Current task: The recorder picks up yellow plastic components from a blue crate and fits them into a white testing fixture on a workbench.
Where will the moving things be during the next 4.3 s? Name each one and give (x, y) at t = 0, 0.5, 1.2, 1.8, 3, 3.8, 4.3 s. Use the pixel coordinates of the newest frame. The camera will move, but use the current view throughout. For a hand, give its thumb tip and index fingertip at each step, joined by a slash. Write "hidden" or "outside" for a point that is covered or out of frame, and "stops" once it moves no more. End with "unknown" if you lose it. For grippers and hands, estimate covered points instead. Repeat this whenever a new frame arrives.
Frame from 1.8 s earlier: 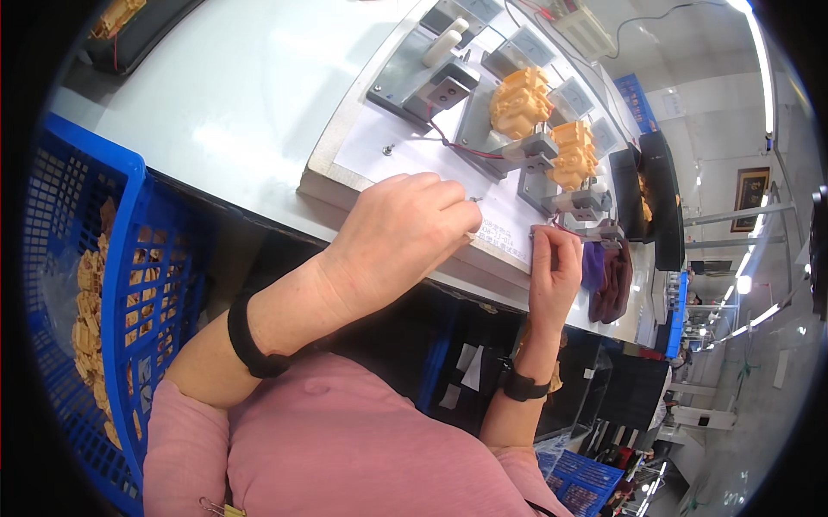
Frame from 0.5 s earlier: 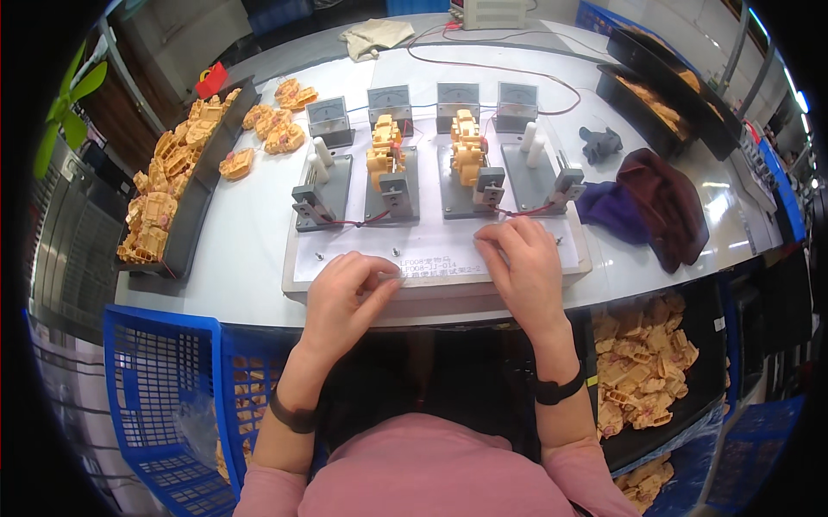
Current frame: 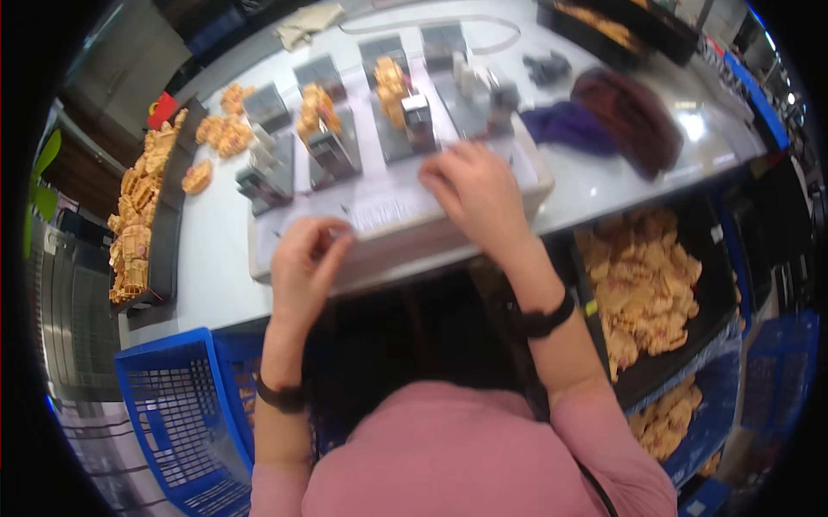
left hand: (349, 241)/(343, 232) (350, 228)/(343, 220) (345, 242)/(339, 234) (289, 233)/(283, 221) stops
right hand: (429, 179)/(434, 177) (429, 167)/(431, 162) (447, 179)/(440, 167) (463, 192)/(454, 177) (466, 195)/(460, 180) stops

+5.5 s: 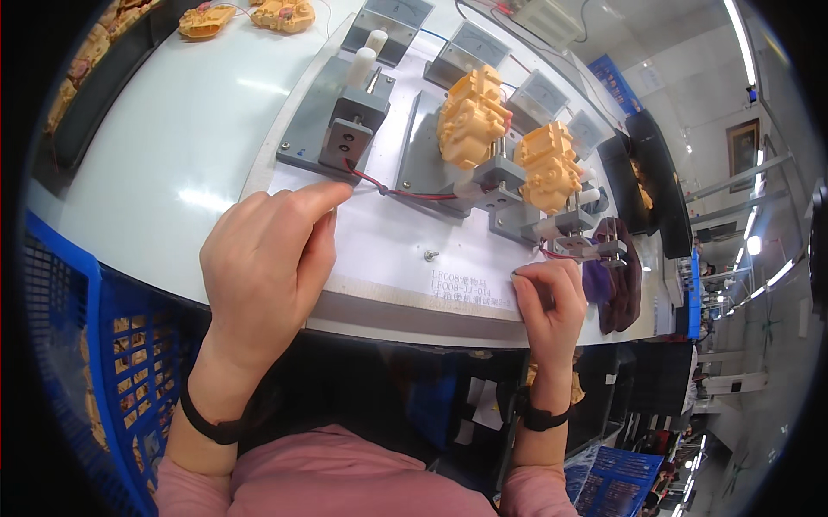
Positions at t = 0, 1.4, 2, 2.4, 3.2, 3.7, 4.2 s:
left hand: (320, 218)/(340, 194) (309, 210)/(326, 185) (311, 212)/(328, 184) (315, 214)/(333, 184) (328, 214)/(343, 189) (333, 218)/(349, 189) (337, 223)/(355, 192)
right hand: (515, 281)/(525, 274) (508, 276)/(517, 272) (509, 275)/(516, 272) (510, 276)/(517, 271) (520, 275)/(525, 270) (450, 262)/(452, 244) (451, 262)/(454, 252)

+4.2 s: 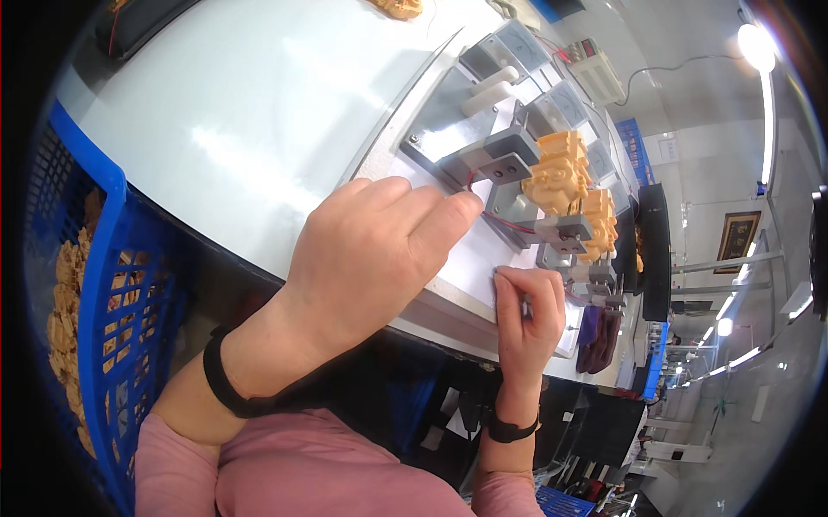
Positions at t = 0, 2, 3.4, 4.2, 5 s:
yellow plastic gearbox component: (558, 172) (558, 172) (558, 172) (534, 384) hidden
right hand: (496, 281)/(503, 274) (502, 275)/(508, 275) (511, 251)/(561, 221) (554, 400)/(561, 358) (554, 320)/(560, 311)

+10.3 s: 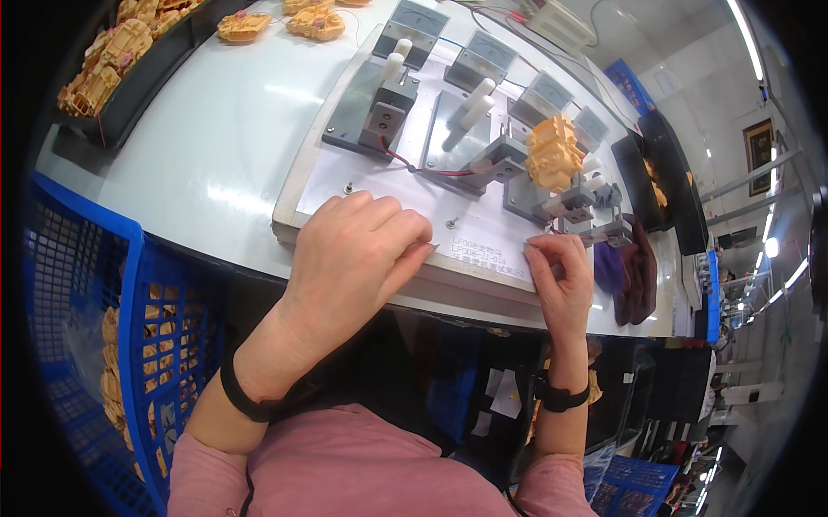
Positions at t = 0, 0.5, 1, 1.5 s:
left hand: (419, 249)/(412, 244) (416, 247)/(411, 242) (418, 245)/(411, 239) (478, 229)/(498, 204)
right hand: (530, 252)/(534, 243) (524, 254)/(531, 250) (588, 240)/(594, 228) (559, 214)/(573, 196)

